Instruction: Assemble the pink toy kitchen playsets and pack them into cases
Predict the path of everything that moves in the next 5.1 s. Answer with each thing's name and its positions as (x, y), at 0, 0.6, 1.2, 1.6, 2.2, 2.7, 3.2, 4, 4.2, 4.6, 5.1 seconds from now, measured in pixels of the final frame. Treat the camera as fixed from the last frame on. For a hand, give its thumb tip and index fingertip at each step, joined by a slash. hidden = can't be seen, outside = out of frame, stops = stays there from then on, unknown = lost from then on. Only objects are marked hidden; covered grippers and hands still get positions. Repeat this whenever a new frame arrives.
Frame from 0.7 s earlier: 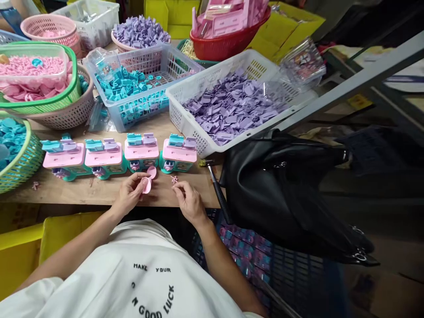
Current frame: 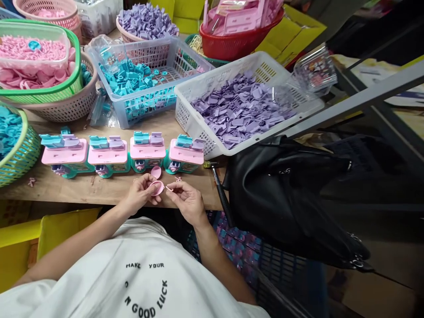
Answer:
small pink toy dish: (157, 187) (162, 185) (163, 186) (163, 182) (159, 179) (174, 151) (178, 150) (183, 153) stops
small pink toy dish: hidden (138, 182) (138, 182) (138, 182) (138, 182) (138, 182) (139, 183) (141, 184) (141, 184) (142, 184) (148, 186)
tiny pink plastic pin: (168, 187) (170, 181) (167, 182) (166, 179) hidden hidden hidden hidden hidden hidden hidden
left hand: (165, 184)/(157, 185) (170, 183)/(164, 185) (165, 185)/(164, 187) (163, 185)/(165, 184) (163, 177)/(159, 180) (169, 166)/(175, 153) (162, 173)/(172, 167) (141, 185)/(143, 178) (141, 185)/(141, 180) (142, 186)/(140, 187) (155, 186)/(151, 188)
right hand: (168, 192)/(167, 188) (172, 184)/(169, 182) (171, 183)/(167, 183) (170, 181)/(166, 182) (162, 190)/(161, 179) (180, 157)/(175, 152) (178, 154)/(175, 156) (183, 172)/(179, 164) (179, 186)/(178, 183) (180, 184)/(178, 183) (170, 185)/(169, 187)

